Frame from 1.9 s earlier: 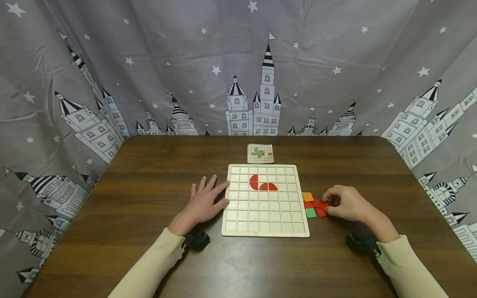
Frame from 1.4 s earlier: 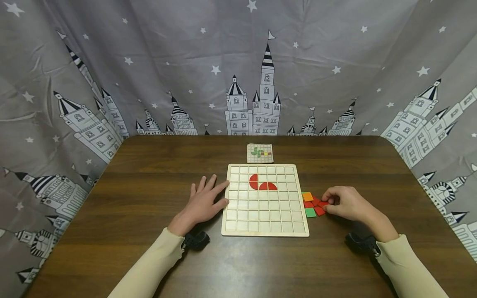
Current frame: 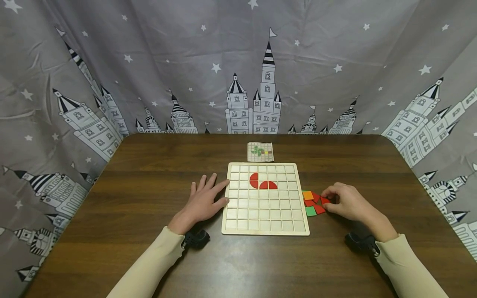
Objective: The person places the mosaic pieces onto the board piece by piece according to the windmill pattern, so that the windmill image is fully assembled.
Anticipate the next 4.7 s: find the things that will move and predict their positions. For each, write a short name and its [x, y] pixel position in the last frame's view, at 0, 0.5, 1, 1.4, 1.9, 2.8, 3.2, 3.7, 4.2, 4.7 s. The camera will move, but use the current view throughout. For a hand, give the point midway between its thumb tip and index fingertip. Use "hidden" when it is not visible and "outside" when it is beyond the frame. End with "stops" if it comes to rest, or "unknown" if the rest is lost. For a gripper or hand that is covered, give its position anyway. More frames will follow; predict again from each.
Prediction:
red quarter-circle mosaic piece: [325, 200] [324, 200] [325, 198] [326, 200] [323, 200] [323, 199] [323, 196] [323, 194] [315, 190] [298, 187]
right hand: [314, 202] [312, 200] [313, 198] [314, 199] [314, 201] [316, 201] [317, 198] [316, 197] [307, 193] [292, 189]

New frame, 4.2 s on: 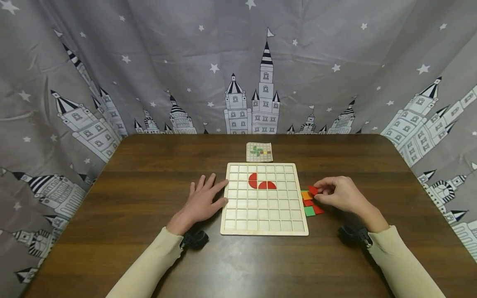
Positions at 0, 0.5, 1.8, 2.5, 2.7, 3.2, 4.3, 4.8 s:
red quarter-circle mosaic piece: [314, 190] [297, 187] [259, 190] [248, 193] [245, 193] stops
right hand: [306, 193] [291, 189] [251, 193] [243, 195] [240, 195] stops

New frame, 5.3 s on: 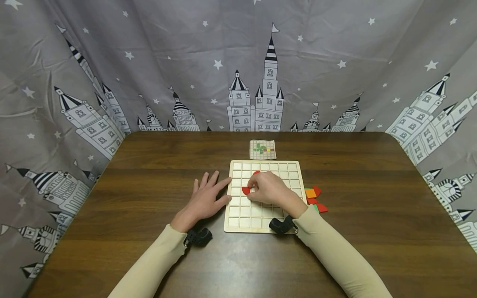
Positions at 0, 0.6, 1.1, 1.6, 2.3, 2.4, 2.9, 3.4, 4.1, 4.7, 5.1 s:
right hand: [241, 192] [237, 191] [239, 191] [238, 191] [239, 191] [240, 191] [258, 183] [237, 188] stops

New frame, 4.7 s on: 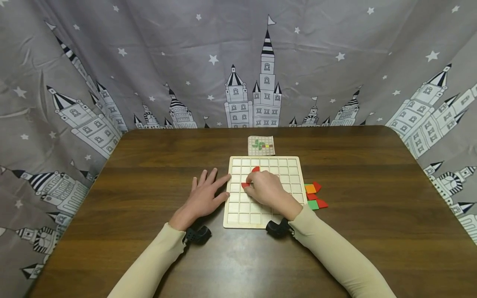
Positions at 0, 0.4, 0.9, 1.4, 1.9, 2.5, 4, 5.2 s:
right hand: [238, 186] [237, 187] [237, 187] [237, 187] [244, 183] [290, 173] [309, 201] [318, 197]

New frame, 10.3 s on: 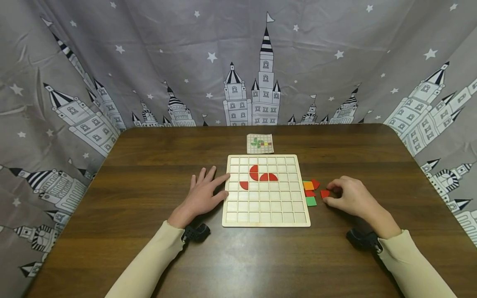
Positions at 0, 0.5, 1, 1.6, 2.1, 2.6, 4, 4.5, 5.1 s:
red quarter-circle mosaic piece: [326, 194] [322, 193] [323, 192] [325, 191] [324, 190] [324, 190] [320, 185] [286, 182] [261, 184]
right hand: [317, 194] [315, 191] [310, 192] [315, 191] [315, 191] [316, 192] [310, 186] [278, 185] [255, 188]

